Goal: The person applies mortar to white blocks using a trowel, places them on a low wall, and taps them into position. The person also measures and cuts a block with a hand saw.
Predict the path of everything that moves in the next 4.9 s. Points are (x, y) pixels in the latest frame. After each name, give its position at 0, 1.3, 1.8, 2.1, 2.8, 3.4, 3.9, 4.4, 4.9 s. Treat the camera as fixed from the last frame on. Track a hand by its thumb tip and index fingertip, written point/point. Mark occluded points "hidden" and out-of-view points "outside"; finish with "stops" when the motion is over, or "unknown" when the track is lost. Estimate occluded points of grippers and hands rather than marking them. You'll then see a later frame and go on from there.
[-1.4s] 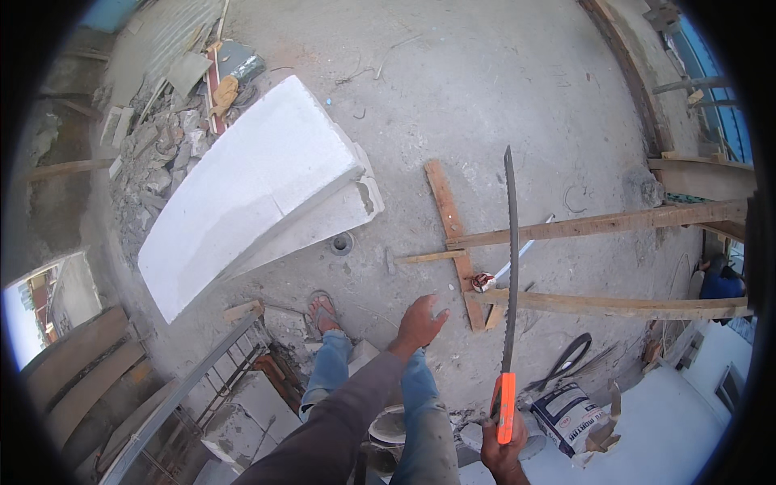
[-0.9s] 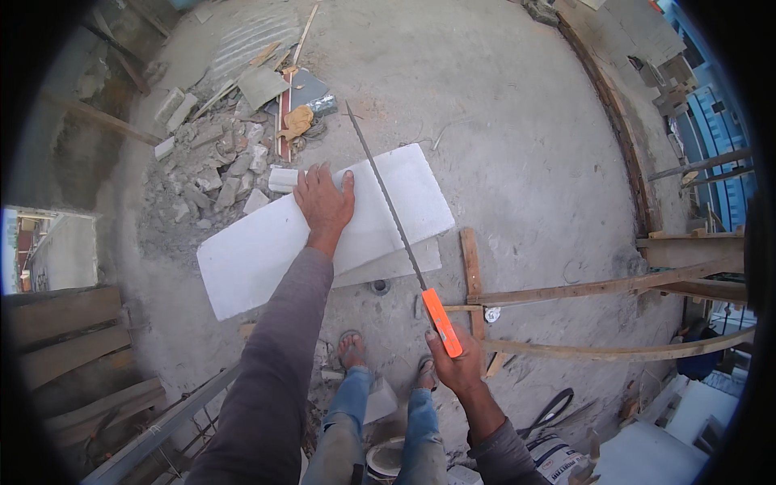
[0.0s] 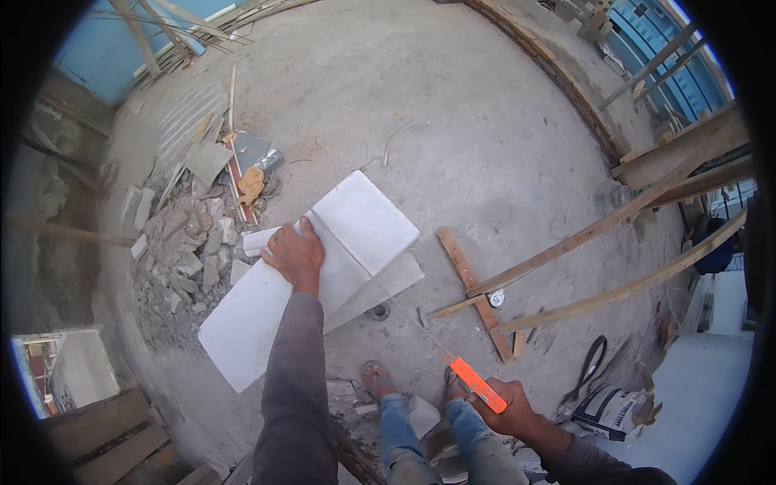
hand saw with orange handle: (418, 327) (421, 324) (388, 288) (427, 327) (364, 266) (451, 346) (447, 338) (443, 340) (483, 225)
long white block: (306, 276) (306, 276) (306, 276) (306, 276) (306, 276) (306, 276) (306, 276) (303, 282) (319, 296)
left hand: (303, 221)/(289, 227) (308, 222)/(295, 227) (309, 223)/(298, 226) (308, 225)/(294, 227) (308, 223)/(295, 227) (308, 225)/(293, 228) (306, 226)/(291, 228) (307, 228)/(293, 231) (272, 299)/(245, 294)
right hand: (456, 387)/(460, 383) (466, 394)/(466, 385) (440, 356)/(446, 353) (474, 397)/(474, 389) (420, 337)/(427, 337) (473, 384)/(472, 380) (490, 396)/(491, 394) (497, 403)/(501, 401) (476, 287)/(477, 284)

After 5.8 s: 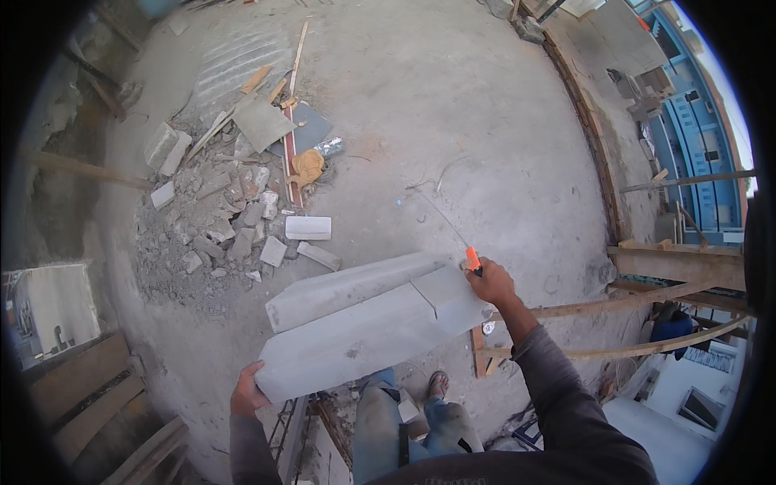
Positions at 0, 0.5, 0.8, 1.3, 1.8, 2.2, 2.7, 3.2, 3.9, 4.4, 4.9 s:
hand saw with orange handle: (461, 239) (465, 329) (466, 376) (453, 346) (442, 326) (444, 324) (456, 372) (465, 367) (437, 318) (477, 399) (494, 393)
long white block: (370, 336) (372, 323) (372, 327) (369, 324) (373, 327) (375, 327) (376, 326) (379, 330) (380, 325) (388, 330) (397, 328)
left hand: (260, 361)/(277, 359) (368, 342)/(332, 315) (403, 330)/(380, 289) (400, 326)/(384, 287) (398, 323)/(388, 289) (396, 321)/(388, 288) (396, 320)/(387, 287) (395, 321)/(385, 287) (396, 320)/(384, 284) (380, 338)/(382, 290) (377, 346)/(375, 284)
right hand: (467, 274)/(477, 269) (490, 402)/(498, 384) (481, 430)/(487, 413) (475, 405)/(478, 391) (467, 391)/(470, 379) (467, 385)/(470, 377) (478, 438)/(479, 424) (492, 430)/(492, 419) (470, 384)/(470, 375) (506, 473)/(511, 456) (526, 469)/(529, 455)

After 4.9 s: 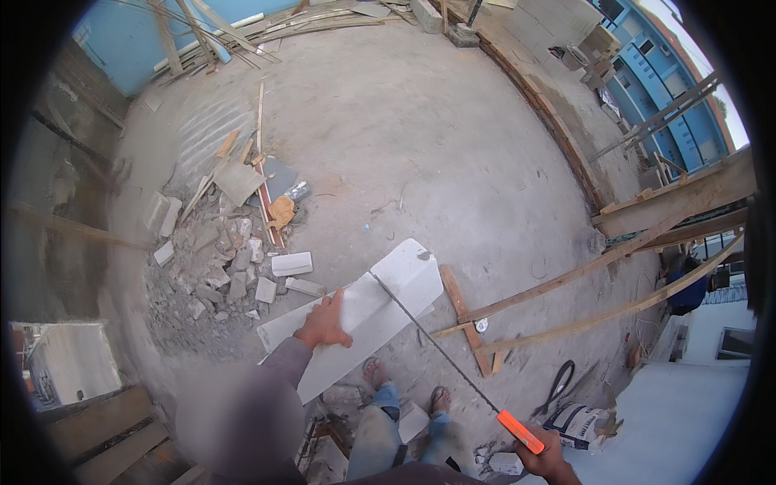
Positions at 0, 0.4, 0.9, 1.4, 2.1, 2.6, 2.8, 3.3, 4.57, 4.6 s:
hand saw with orange handle: (458, 369) (432, 351) (428, 327) (390, 298) (406, 310) (384, 288) (439, 343) (437, 342) (446, 356) (451, 357)
left hand: (347, 344)/(337, 291) (341, 325)/(337, 293) (358, 306)/(331, 299) stops
right hand: (515, 445)/(514, 429) (479, 412)/(476, 392) (475, 381)/(471, 366) (438, 347)/(434, 334) (450, 356)/(446, 346) (440, 345)/(435, 335) (477, 383)/(470, 368) (480, 384)/(474, 372) (471, 381)/(468, 368) (479, 386)/(476, 373)

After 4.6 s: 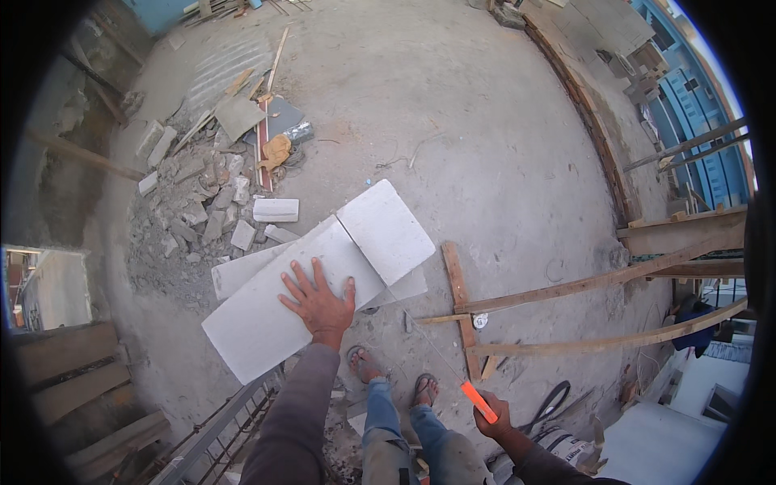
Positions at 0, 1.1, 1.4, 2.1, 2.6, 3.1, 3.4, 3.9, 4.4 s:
hand saw with orange handle: (436, 352) (463, 255) (418, 294) stops
long white block: (318, 281) (309, 262) (312, 283) (331, 324) (344, 383) (338, 420) (347, 433) (367, 441) (368, 444)
left hand: (347, 281)/(311, 259) (350, 283)/(313, 260) (285, 265)/(270, 253) (298, 328)/(302, 330) (316, 384)/(315, 380) (382, 445)/(338, 447) (382, 431)/(354, 449) (383, 420)/(381, 445) (429, 467)/(433, 472)
right hand: (464, 397)/(464, 380) (454, 308)/(463, 299) (388, 332)/(377, 338) (378, 338)/(354, 335) (386, 350)/(362, 358) (415, 401)/(417, 395) (465, 395)/(452, 374) (481, 392)/(460, 372) (423, 460)/(422, 455)

